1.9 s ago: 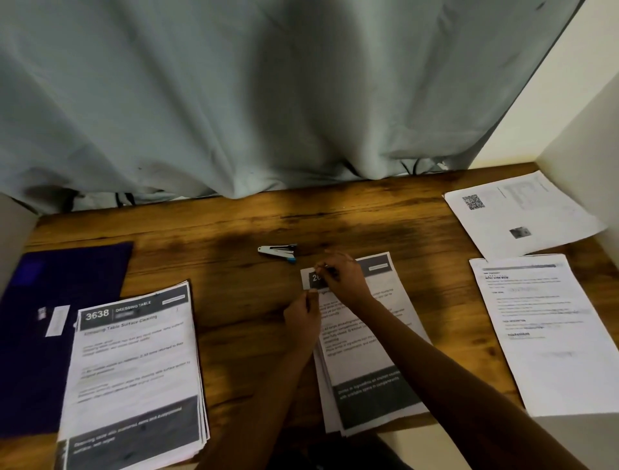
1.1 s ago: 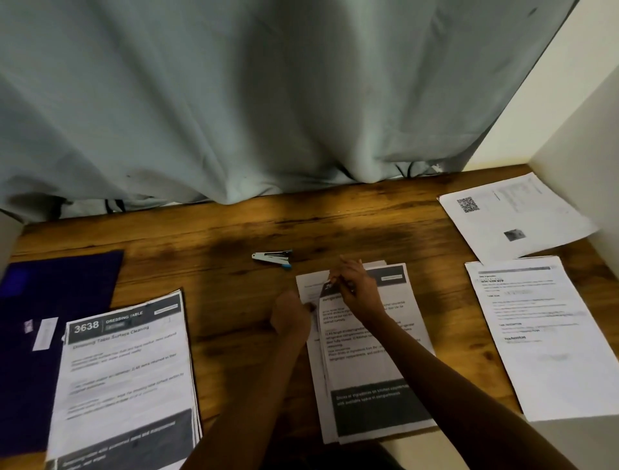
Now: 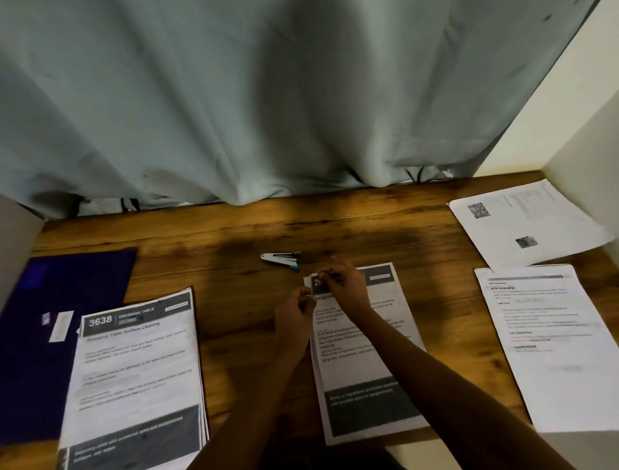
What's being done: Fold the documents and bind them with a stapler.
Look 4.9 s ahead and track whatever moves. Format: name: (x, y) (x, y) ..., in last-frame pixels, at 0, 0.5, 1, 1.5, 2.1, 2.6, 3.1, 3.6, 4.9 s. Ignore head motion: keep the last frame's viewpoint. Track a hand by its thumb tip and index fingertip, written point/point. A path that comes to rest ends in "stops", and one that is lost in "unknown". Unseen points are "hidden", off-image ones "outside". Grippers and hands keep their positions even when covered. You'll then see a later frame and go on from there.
left hand: (312, 297)/(308, 288) (311, 298)/(308, 289) (300, 296)/(296, 287) (312, 299)/(303, 297) (314, 295)/(315, 296) (314, 297)/(311, 288) (308, 294)/(309, 301) (315, 289)/(310, 282) (322, 284)/(323, 277)
right hand: (323, 276)/(318, 274) (322, 278)/(316, 272) (336, 281)/(329, 278) (341, 284)/(334, 280) (334, 276)/(329, 273) (326, 276)/(320, 272) (332, 281)/(325, 280) (342, 285)/(335, 284) (343, 275)/(336, 271)

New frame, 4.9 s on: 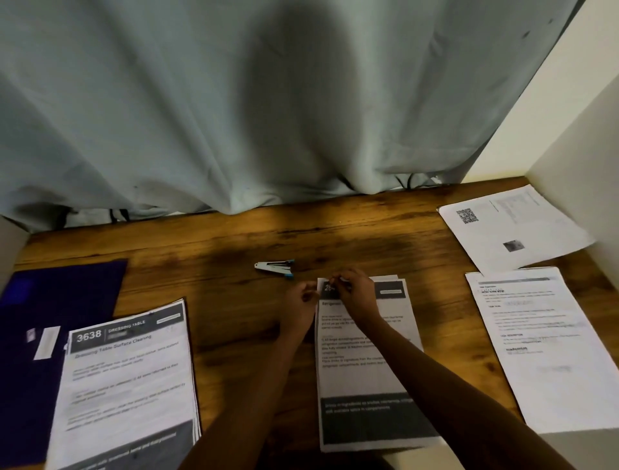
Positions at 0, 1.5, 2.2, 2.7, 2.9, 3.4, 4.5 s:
paper stack headed 2641: (369, 358) (354, 365) (352, 366) (346, 367) stops
left hand: (317, 292)/(317, 284) (298, 300)/(296, 287) (287, 300)/(288, 299) (276, 304)/(276, 303) stops
right hand: (337, 282)/(331, 279) (317, 291)/(312, 290) (324, 290)/(317, 289) (365, 274)/(360, 277) (366, 277)/(363, 274) (364, 277)/(361, 276) (353, 272)/(357, 271)

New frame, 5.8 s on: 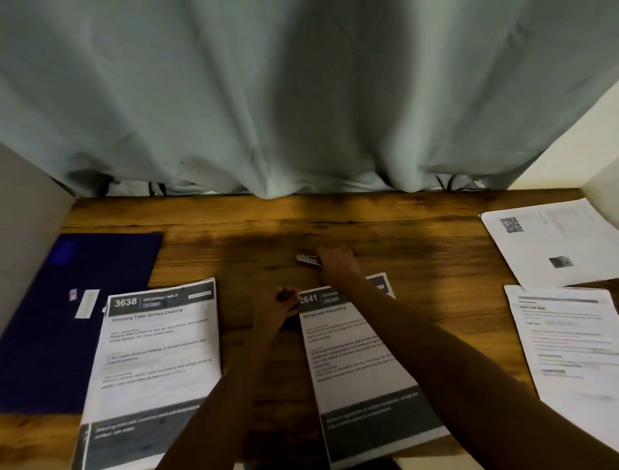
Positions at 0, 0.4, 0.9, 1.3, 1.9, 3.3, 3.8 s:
paper stack headed 2641: (363, 361) (364, 365) (366, 366) (366, 367) (367, 366) (363, 367) (343, 362)
small silver and blue stapler: (314, 261) (337, 256) (323, 274) (318, 277) (313, 283) (386, 265) (411, 287)
left hand: (298, 297)/(298, 292) (299, 296)/(299, 292) (302, 295)/(304, 291) (302, 296)/(300, 290) (302, 297)/(299, 290) (311, 300)/(308, 303) (293, 296)/(289, 296)
right hand: (322, 267)/(319, 252) (339, 264)/(332, 256) (325, 280)/(319, 268) (321, 286)/(313, 267) (315, 291)/(308, 277) (387, 270)/(391, 267) (415, 299)/(423, 286)

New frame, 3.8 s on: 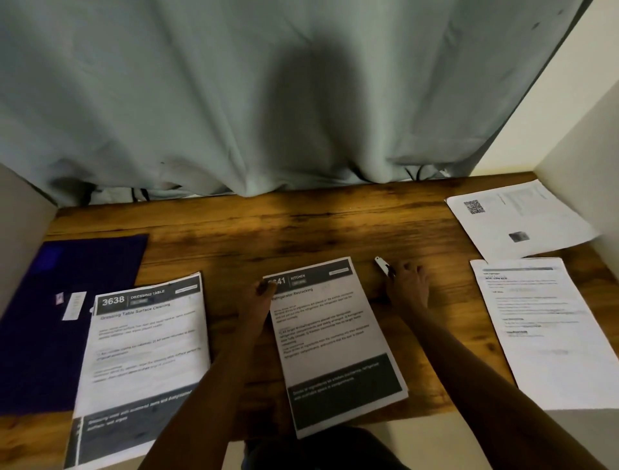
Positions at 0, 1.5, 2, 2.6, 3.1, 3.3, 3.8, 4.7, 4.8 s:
paper stack headed 2641: (327, 341) (306, 326) stops
small silver and blue stapler: (386, 267) (390, 274) (390, 274) (390, 274) (390, 274) (390, 274) (381, 269) (362, 269) (362, 269)
white printed text paper stack: (542, 329) (542, 329) (552, 326) (518, 324) (467, 324) (462, 322) (451, 320) stops
left hand: (276, 283)/(272, 284) (340, 288)/(325, 255) (443, 301)/(436, 272) (510, 325)/(486, 289) (459, 320)/(435, 290) (452, 321)/(427, 296) (402, 289)/(396, 276) (460, 314)/(416, 280) (461, 314)/(416, 281)
right hand: (389, 277)/(397, 266) (364, 294)/(379, 275) (489, 310)/(507, 294) (564, 328)/(598, 322) (517, 324)/(525, 315) (514, 318)/(518, 308) (501, 313)/(504, 302) (483, 301)/(488, 292) (487, 300)/(490, 293)

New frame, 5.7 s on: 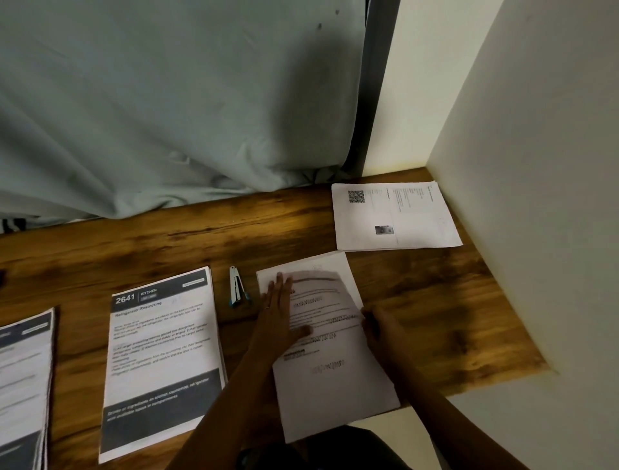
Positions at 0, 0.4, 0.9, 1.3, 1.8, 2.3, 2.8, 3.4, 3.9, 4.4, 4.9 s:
left hand: (320, 326)/(290, 275) (320, 328)/(299, 279) (322, 319)/(288, 273) (297, 310)/(267, 274) (274, 290)/(259, 272) (271, 288)/(264, 280) (266, 285)/(264, 282) (273, 284)/(269, 281) (274, 288)/(270, 284) (264, 287)/(260, 279) (281, 291)/(269, 268)
right hand: (362, 321)/(359, 317) (353, 297)/(355, 286) (354, 295)/(355, 283) (303, 312)/(310, 272) (301, 304)/(306, 270) (294, 295)/(289, 277) (297, 281)/(295, 282) (288, 270)/(284, 269) (277, 273)/(273, 271) (290, 271)/(287, 275) (298, 277)/(294, 278)

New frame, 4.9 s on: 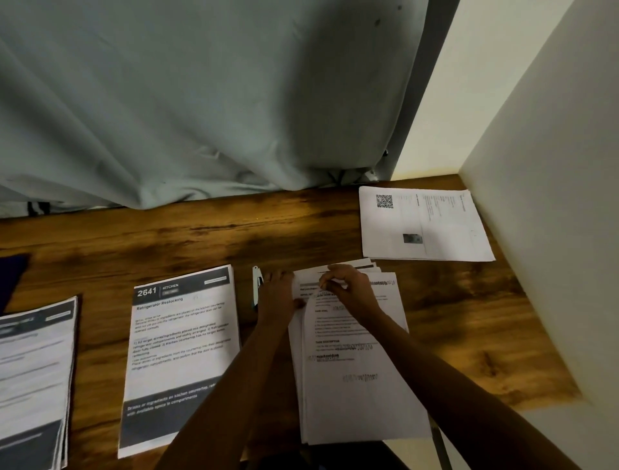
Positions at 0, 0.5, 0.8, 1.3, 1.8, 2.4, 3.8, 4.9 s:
white printed text paper stack: (356, 352) (354, 352) (352, 351) (350, 351) (352, 352) (354, 352) (350, 351) (359, 365)
left hand: (305, 296)/(292, 271) (302, 283)/(295, 270) (298, 280)/(299, 274) (303, 283)/(306, 275) (298, 279)/(302, 280) (298, 289)/(290, 265) (300, 280)/(300, 277) (307, 288)/(299, 287)
right hand: (325, 284)/(321, 285) (316, 277)/(313, 271) (308, 278)/(306, 272) (310, 274)/(308, 268) (309, 274)/(306, 271) (320, 281)/(317, 279) (310, 274)/(306, 271) (327, 286)/(323, 286)

